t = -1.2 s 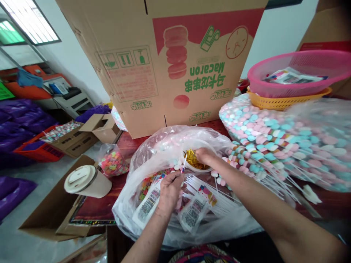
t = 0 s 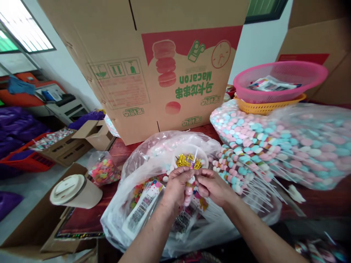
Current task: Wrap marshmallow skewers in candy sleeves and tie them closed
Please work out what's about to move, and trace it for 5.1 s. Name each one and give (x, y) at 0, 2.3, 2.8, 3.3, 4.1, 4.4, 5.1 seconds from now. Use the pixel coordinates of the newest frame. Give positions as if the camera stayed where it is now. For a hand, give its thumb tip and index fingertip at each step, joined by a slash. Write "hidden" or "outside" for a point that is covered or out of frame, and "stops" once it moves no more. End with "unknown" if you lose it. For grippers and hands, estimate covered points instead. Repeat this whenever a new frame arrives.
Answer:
marshmallow skewer in printed sleeve: (189, 191) (182, 166) hidden hidden hidden hidden hidden
gold twist tie: (192, 172) (191, 192) hidden hidden hidden hidden hidden
clear printed candy sleeve: (186, 218) (186, 218) (186, 218) (190, 211) (187, 195) (190, 195) (197, 196)
left hand: (195, 170)/(192, 172) (198, 178)/(198, 180) unknown
right hand: (195, 175)/(197, 179) (191, 189)/(200, 201) outside unknown

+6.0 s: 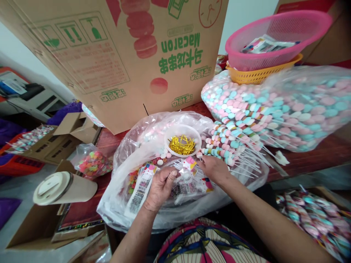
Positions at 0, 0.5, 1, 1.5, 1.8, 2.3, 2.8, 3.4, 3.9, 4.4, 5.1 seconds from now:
clear printed candy sleeve: (181, 173) (180, 169) (187, 168) (191, 170) (191, 173) (192, 172) (200, 180) (196, 181) (191, 182) (193, 180) (177, 179)
pastel marshmallow skewer: hidden hidden (225, 167) (232, 167) (231, 170) (229, 174) (207, 180) (201, 181) (197, 182) (193, 180) (177, 179)
left hand: (175, 174)/(178, 175) (171, 172)/(177, 170) (180, 170)/(182, 173) (185, 171)/(183, 178) (187, 173)/(183, 182) (188, 172)/(183, 182) (217, 195)/(207, 183) (219, 190)/(217, 171) (195, 196)/(194, 190) (203, 188)/(199, 182) unknown
right hand: (199, 160)/(202, 166) (237, 154)/(234, 154) (267, 175)/(257, 172) (276, 177)/(266, 174) (279, 177)/(268, 175) (272, 184)/(262, 182) (240, 181)/(236, 185) (215, 183)/(218, 188) (234, 175)/(237, 182) (216, 174)/(224, 182) (186, 165)/(189, 171)

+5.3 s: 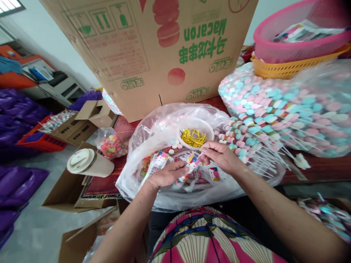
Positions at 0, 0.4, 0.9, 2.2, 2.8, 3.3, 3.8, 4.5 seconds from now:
clear printed candy sleeve: (188, 168) (189, 164) (181, 180) (179, 166) (187, 169) (189, 173) (190, 175) (194, 177)
pastel marshmallow skewer: (188, 168) (189, 164) (181, 180) (179, 166) (187, 169) (189, 173) (190, 175) (194, 177)
gold twist tie: hidden hidden hidden (201, 133) (192, 146) (194, 154) (194, 159) (196, 154)
left hand: (190, 168)/(193, 173) (192, 163)/(195, 169) (193, 165)/(196, 170) (186, 146)/(187, 150) (191, 151)/(194, 150) (199, 158)/(203, 160) (196, 158)/(196, 161) (196, 152)/(194, 153)
right hand: (199, 149)/(202, 157) (191, 163)/(196, 167) (197, 161)/(191, 157) (203, 131)/(203, 136) (193, 151)/(185, 139) (197, 154)/(195, 133) (196, 160)/(190, 161) (203, 156)/(201, 160)

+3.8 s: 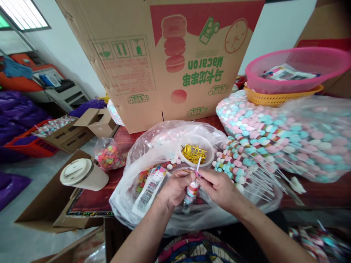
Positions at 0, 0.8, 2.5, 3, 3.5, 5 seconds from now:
clear printed candy sleeve: (191, 194) (194, 195) (228, 157) hidden hidden hidden
pastel marshmallow skewer: (191, 194) (194, 195) (228, 157) hidden hidden hidden
left hand: (198, 176)/(196, 179) (197, 169)/(195, 170) (238, 185)/(240, 193) (198, 175)/(193, 177) (204, 189)/(202, 192) (196, 181)/(195, 189)
right hand: (197, 178)/(191, 178) (203, 174)/(202, 178) (222, 178)/(225, 176) unknown

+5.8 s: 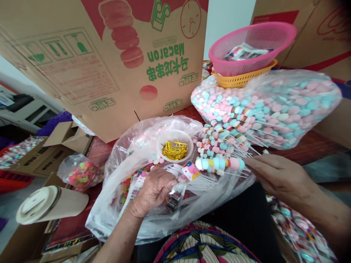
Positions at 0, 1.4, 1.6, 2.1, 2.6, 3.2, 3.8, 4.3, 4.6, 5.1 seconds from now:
clear printed candy sleeve: (181, 184) (185, 185) (185, 184) (187, 180) (184, 185) (179, 189) (178, 192) (184, 187) (187, 185) (178, 184)
pastel marshmallow skewer: (220, 164) (224, 172) (224, 167) (218, 179) (202, 176) (190, 181) (196, 182) (189, 184) (187, 185) (178, 184)
left hand: (175, 183)/(172, 188) (181, 185)/(177, 191) (179, 184)/(177, 189) (185, 178)/(179, 182) (204, 192)/(199, 178) (182, 195)/(183, 189) (182, 209)/(179, 200) unknown
right hand: (258, 167)/(242, 162) (256, 172)/(242, 171) (255, 171)/(242, 169) (244, 178)/(235, 182) (228, 173)/(222, 178) (215, 171)/(212, 175) (227, 175)/(213, 174) (214, 180)/(209, 185) (207, 179)/(205, 183) (199, 175)/(200, 181)

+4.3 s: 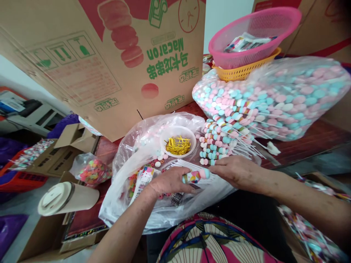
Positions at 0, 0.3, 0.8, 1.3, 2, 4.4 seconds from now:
clear printed candy sleeve: (188, 180) (190, 178) (181, 176) (175, 186) (172, 192) (157, 181)
pastel marshmallow skewer: (192, 177) (190, 178) (181, 176) (175, 186) (172, 192) (157, 181)
right hand: (216, 172)/(211, 176) (210, 171)/(208, 175) (202, 168)/(203, 173) (189, 163)/(187, 159) (178, 162)/(178, 166) unknown

